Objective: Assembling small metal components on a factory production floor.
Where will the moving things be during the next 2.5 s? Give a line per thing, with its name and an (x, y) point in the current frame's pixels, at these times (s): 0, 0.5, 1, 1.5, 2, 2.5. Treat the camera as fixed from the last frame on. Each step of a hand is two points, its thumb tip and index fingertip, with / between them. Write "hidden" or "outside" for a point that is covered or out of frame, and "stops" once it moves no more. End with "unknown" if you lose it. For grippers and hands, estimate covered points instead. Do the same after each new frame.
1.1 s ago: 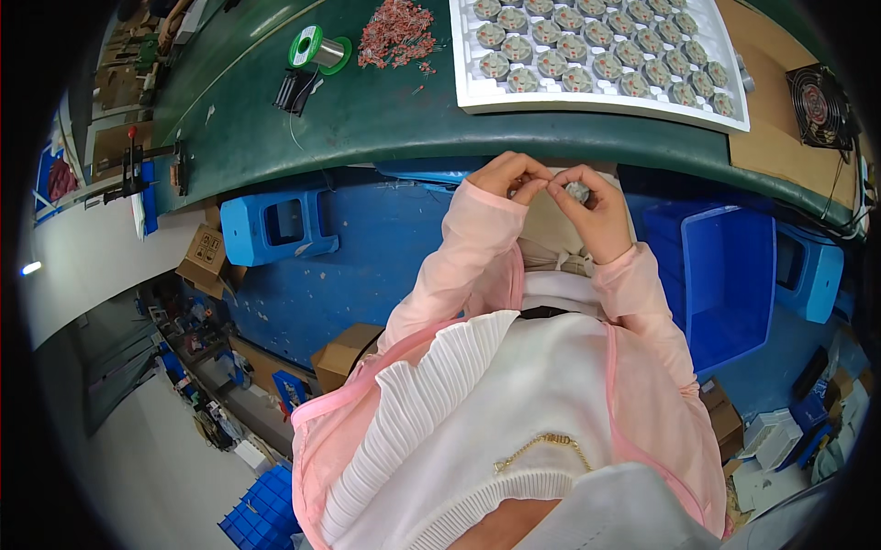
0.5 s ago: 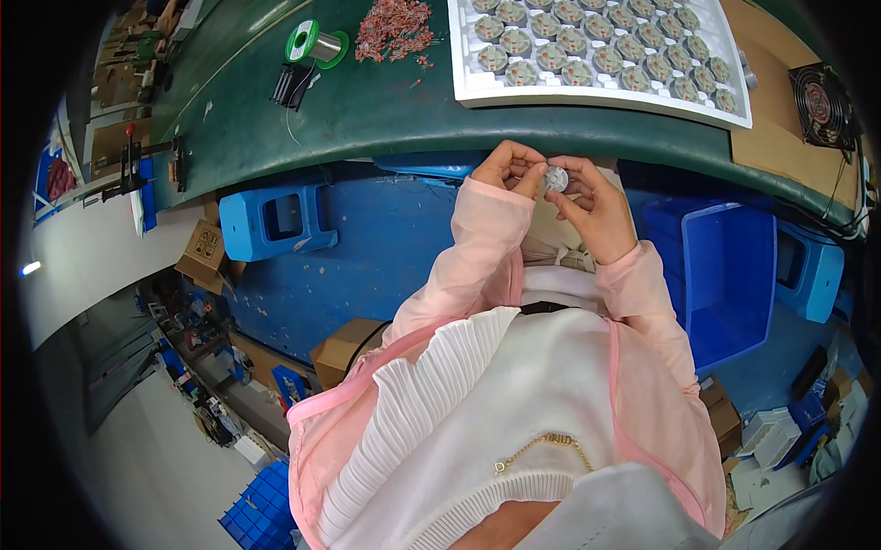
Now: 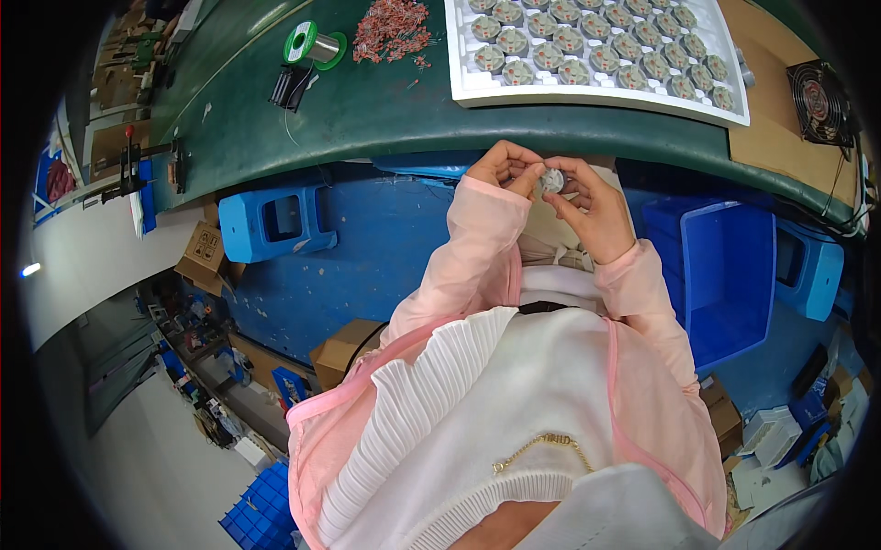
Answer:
left hand: (539, 174)/(536, 165) (543, 176)/(541, 172) (551, 181)/(550, 179) (554, 179)/(552, 175) (553, 175)/(552, 172) (554, 184)/(559, 177)
right hand: (550, 204)/(548, 168) (556, 187)/(550, 166) (565, 177)/(559, 167) (565, 176)/(561, 166) (565, 175)/(561, 165) (574, 172)/(564, 164)

